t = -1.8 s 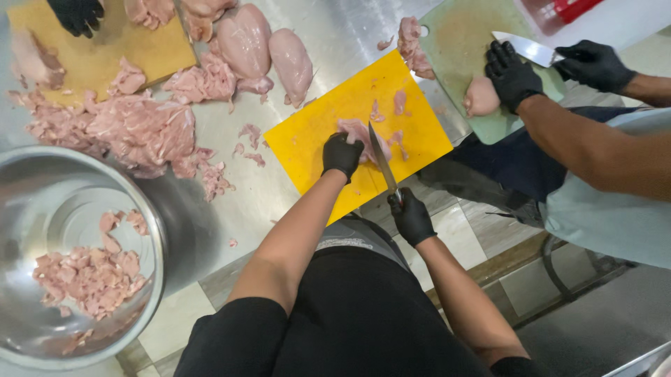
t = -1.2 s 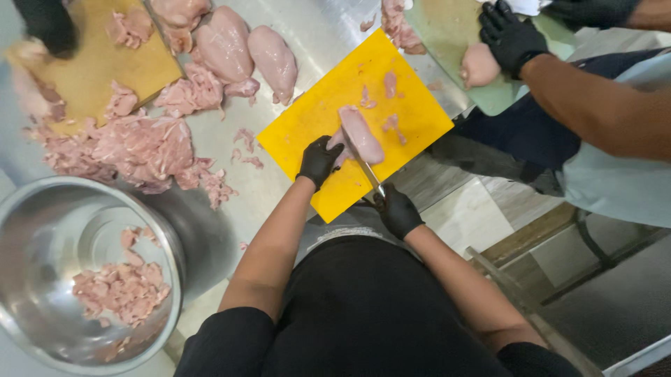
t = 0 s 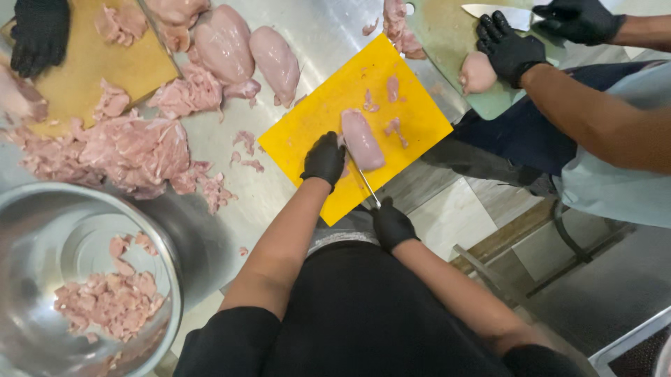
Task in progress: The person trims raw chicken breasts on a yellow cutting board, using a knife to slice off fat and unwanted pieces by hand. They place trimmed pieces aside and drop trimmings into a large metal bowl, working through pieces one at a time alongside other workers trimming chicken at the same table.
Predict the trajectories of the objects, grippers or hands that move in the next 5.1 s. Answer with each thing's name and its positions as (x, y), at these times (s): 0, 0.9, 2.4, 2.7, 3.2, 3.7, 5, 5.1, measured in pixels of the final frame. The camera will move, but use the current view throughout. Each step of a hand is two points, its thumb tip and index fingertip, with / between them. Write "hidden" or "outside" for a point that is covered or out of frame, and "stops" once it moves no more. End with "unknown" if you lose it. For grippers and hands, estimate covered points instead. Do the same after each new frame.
kitchen knife: (365, 182) (402, 213) (361, 173) (351, 140) (345, 144) (374, 204) (374, 173) (373, 170)
single chicken breast fillet: (362, 139) (367, 139) (371, 146) (371, 146) (369, 147) (367, 150) (385, 145) (384, 144)
ragged chicken trimming: (343, 159) (327, 38) stops
left hand: (346, 147)/(337, 142) (373, 130)/(354, 133) (346, 144)/(341, 146) (346, 144)/(341, 146) (343, 147)/(339, 144) (307, 91)/(305, 89) (359, 138)/(354, 140) (358, 139)/(354, 140)
right hand: (375, 210)/(383, 208) (408, 244)/(413, 239) (362, 208)/(369, 208) (348, 175)/(357, 179) (340, 181)/(347, 185) (388, 234)/(396, 223) (374, 211)/(379, 200) (375, 207)/(380, 197)

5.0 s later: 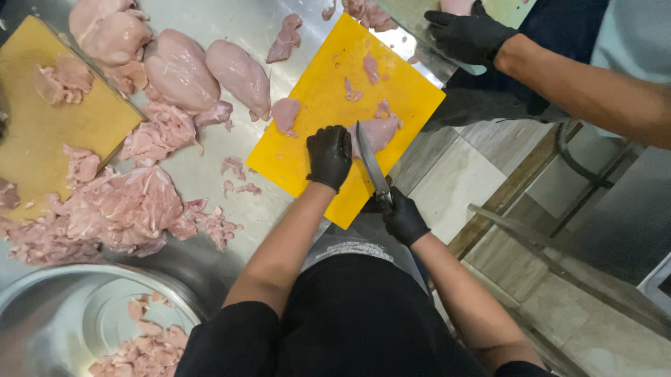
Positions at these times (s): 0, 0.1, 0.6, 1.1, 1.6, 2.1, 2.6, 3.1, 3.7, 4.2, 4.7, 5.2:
kitchen knife: (372, 165) (370, 163) (341, 127) (363, 202) (372, 170) (349, 128) (358, 184) (399, 195) (368, 149) (362, 167) (411, 164) (374, 159)
single chicken breast fillet: (375, 135) (375, 134) (367, 136) (364, 144) (370, 138) (371, 134) (368, 146) (365, 140) (365, 140) (365, 140) (383, 147) (353, 126)
thin chicken slice: (285, 115) (285, 115) (285, 115) (284, 115) (270, 105) stops
thin chicken slice: hidden hidden hidden (337, 130) (307, 110) (307, 110) (307, 110) (287, 75) stops
thin chicken slice: hidden hidden hidden hidden hidden hidden hidden (339, 129) (320, 145) (284, 107) (240, 60) (240, 60)
left hand: (347, 135)/(342, 138) (346, 136)/(342, 138) (339, 142)/(335, 141) (329, 114)/(320, 119) (346, 137)/(341, 141) (345, 138)/(338, 139) (343, 138)/(335, 139) (320, 96)/(309, 91) (319, 145)/(321, 152) (261, 110)/(265, 98) (390, 155)/(384, 136) (320, 108)/(319, 106)
right hand: (383, 205)/(385, 192) (383, 201)/(385, 189) (347, 163)/(357, 161) (376, 227)/(383, 211) (382, 197)/(384, 184) (359, 169)/(367, 166) (359, 208)/(367, 199) (405, 225)/(411, 216) (375, 198)/(382, 188) (379, 205)/(379, 194) (409, 198)/(409, 200) (379, 202)/(384, 198)

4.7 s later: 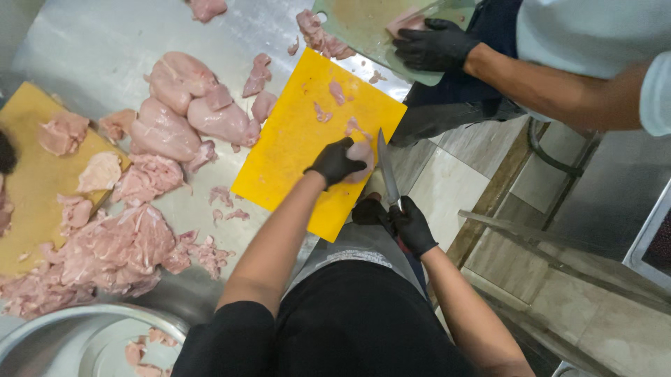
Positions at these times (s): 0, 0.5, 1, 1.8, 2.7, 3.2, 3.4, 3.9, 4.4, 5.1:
kitchen knife: (388, 173) (352, 172) (350, 166) (333, 147) (372, 207) (334, 177) (328, 169) (332, 166) (382, 171) (365, 172)
single chicken breast fillet: (359, 159) (329, 144) (340, 139) (341, 142) (333, 155) (331, 156) (331, 152) (332, 148) (332, 155) (335, 154)
thin chicken slice: hidden hidden hidden hidden hidden hidden hidden (303, 166) (244, 91) (244, 91)
left hand: (367, 166)/(359, 150) (296, 131)/(294, 130) (326, 131)/(322, 133) (324, 141)/(317, 144) (313, 160)/(311, 152) (321, 165)/(309, 154) (320, 158)/(315, 155) (305, 154)/(303, 147) (335, 148)/(317, 142) (310, 124)/(304, 120)
right hand: (391, 205)/(391, 207) (362, 211)/(366, 207) (364, 187)/(354, 191) (339, 187)/(348, 186) (393, 239)/(392, 219) (349, 206)/(355, 202) (340, 194)/(345, 196) (344, 193)/(349, 193) (388, 210)/(390, 209) (372, 205)/(371, 209)

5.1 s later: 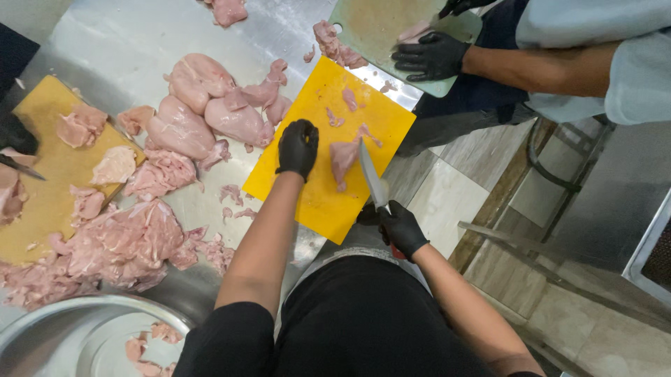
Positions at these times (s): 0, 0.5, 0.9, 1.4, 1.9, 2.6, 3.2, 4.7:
kitchen knife: (372, 178) (363, 180) (352, 152) (355, 184) (338, 165) (381, 211) (389, 186) (416, 179)
single chicken breast fillet: (344, 159) (346, 155) (347, 156) (348, 158) (342, 158) (348, 166) (295, 94) (295, 94)
left hand: (321, 130)/(315, 125) (344, 153)/(339, 151) (345, 155)/(341, 154) (341, 159)/(334, 157) (334, 159)/(326, 156) (334, 160)/(327, 148) (312, 166)/(317, 169) (217, 127)/(200, 114)
right hand: (378, 211)/(377, 214) (371, 216)/(376, 197) (350, 174)/(361, 177) (363, 213)/(365, 196) (345, 195)/(353, 191) (397, 240)/(403, 230) (402, 222)/(410, 217) (420, 210)/(423, 213)

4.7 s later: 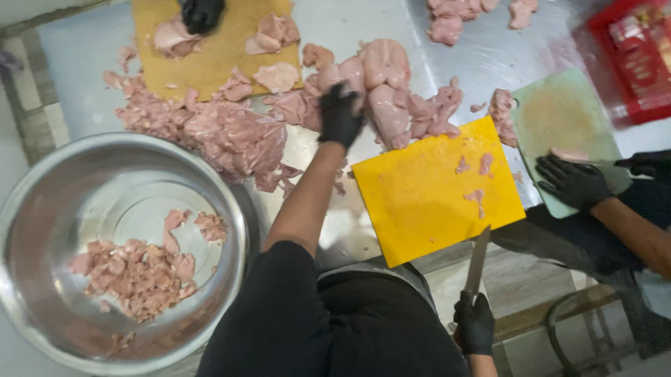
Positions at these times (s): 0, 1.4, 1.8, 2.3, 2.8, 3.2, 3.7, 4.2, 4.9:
kitchen knife: (477, 267) (496, 241) (419, 228) (413, 220) (398, 186) (409, 213) (405, 221) (413, 253) (448, 264)
double-lobed chicken breast: (245, 138) (434, 182) (429, 182) (434, 184) (429, 180) (431, 183) (429, 184) (429, 184) (413, 193)
left hand: (364, 109)/(361, 91) (422, 184)/(422, 180) (391, 210)/(386, 207) (392, 214)/(384, 196) (396, 215)/(396, 209) (397, 209)/(393, 204) (373, 176)/(364, 184) (399, 137)/(388, 112) (425, 181)/(419, 172)
right hand: (462, 294)/(462, 298) (478, 271)/(475, 270) (424, 262)/(430, 257) (418, 248)/(427, 249) (403, 216)/(414, 212) (410, 239)/(422, 241) (409, 246)/(420, 245) (429, 280)/(432, 277) (456, 293)/(457, 293)

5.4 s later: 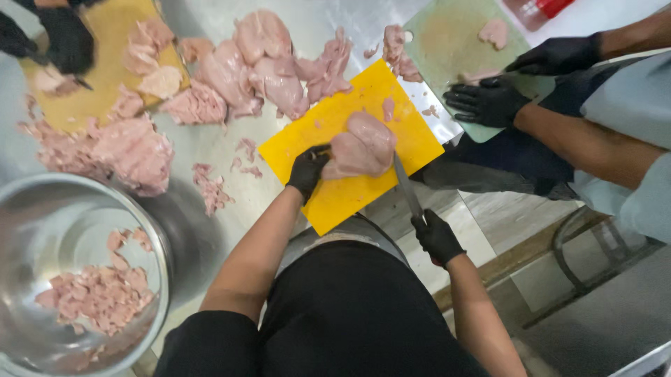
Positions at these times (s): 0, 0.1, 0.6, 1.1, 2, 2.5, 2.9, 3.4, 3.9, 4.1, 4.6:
kitchen knife: (407, 188) (404, 186) (366, 181) (333, 153) (355, 186) (393, 151) (387, 165) (368, 170) (358, 150) (354, 142) (398, 219)
double-lobed chicken breast: (362, 147) (361, 151) (365, 149) (364, 146) (364, 151) (369, 150) (359, 158) (356, 156) (354, 154) (358, 154) (355, 158)
small chicken scrap: hidden hidden hidden (339, 171) (300, 186) hidden hidden hidden hidden hidden hidden
left hand: (328, 154)/(329, 148) (323, 167)/(326, 166) (342, 177)/(337, 177) (342, 176)/(335, 178) (301, 186)/(302, 194) (371, 159)/(360, 144) (353, 156)/(355, 145) (350, 160)/(342, 143) (349, 165)/(350, 152) (353, 163)/(352, 148) (349, 156)/(342, 148)
right hand: (412, 218)/(415, 224) (410, 216)/(414, 221) (383, 203)/(393, 199) (352, 179)/(361, 175) (386, 225)/(388, 212) (409, 187)/(415, 179) (398, 201)/(401, 189) (377, 202)/(386, 197) (368, 184)/(380, 178) (363, 174)/(375, 170) (411, 252)/(422, 251)

